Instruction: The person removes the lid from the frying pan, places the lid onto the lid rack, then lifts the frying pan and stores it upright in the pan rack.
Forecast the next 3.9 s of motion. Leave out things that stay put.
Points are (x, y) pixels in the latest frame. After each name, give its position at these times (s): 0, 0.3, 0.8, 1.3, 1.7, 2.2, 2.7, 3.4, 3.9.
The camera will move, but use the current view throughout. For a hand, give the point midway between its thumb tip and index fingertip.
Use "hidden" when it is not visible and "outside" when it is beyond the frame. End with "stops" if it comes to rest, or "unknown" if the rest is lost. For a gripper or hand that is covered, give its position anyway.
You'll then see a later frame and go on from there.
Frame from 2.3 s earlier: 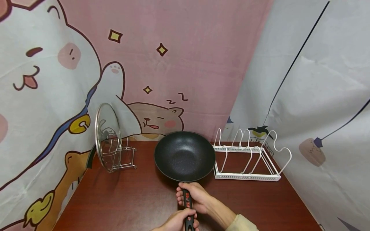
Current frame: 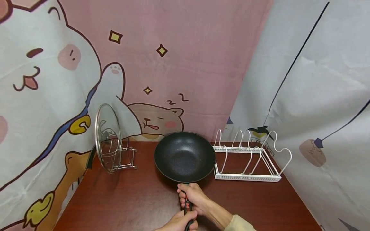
black frying pan: (184, 158) (184, 158) (185, 158) (185, 155) (186, 153) (188, 148) (190, 144) (192, 139) (195, 135)
left hand: (198, 221) (198, 222) (198, 222) (199, 224) (199, 224) (201, 221) (204, 215) (207, 209) (212, 206)
right hand: (181, 189) (181, 189) (181, 190) (181, 189) (182, 188) (184, 183) (186, 179) (189, 173) (191, 171)

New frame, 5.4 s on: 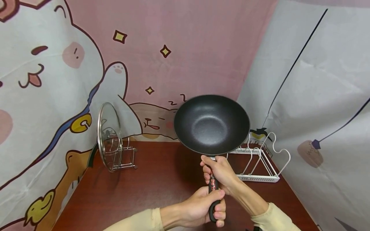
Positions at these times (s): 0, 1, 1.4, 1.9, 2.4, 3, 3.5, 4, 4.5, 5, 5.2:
black frying pan: (212, 126) (225, 123) (229, 121) (234, 121) (237, 120) (242, 119) (247, 118) (251, 117) (255, 115) (258, 115) (259, 114)
left hand: (226, 200) (233, 199) (235, 197) (238, 196) (241, 195) (242, 194) (243, 194) (244, 193) stops
right hand: (205, 162) (215, 160) (218, 159) (222, 160) (225, 159) (229, 159) (233, 158) (235, 158) (238, 156) (242, 158) (243, 157)

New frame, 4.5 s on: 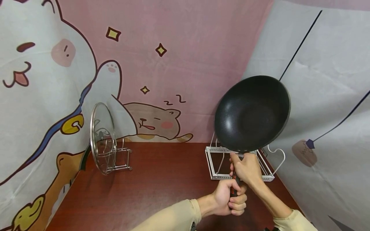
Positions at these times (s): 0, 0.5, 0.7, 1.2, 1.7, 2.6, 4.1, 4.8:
black frying pan: (252, 116) (255, 115) (256, 115) (253, 116) (248, 120) (243, 125) (237, 132) (235, 135)
right hand: (235, 157) (238, 158) (240, 158) (241, 162) (240, 166) (239, 171) (234, 174) (233, 176)

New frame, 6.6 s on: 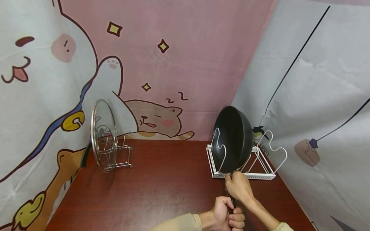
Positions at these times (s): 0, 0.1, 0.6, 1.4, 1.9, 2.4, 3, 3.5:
left hand: (237, 211) (236, 211) (237, 214) (234, 216) (235, 216) (236, 214) (236, 208) (231, 200)

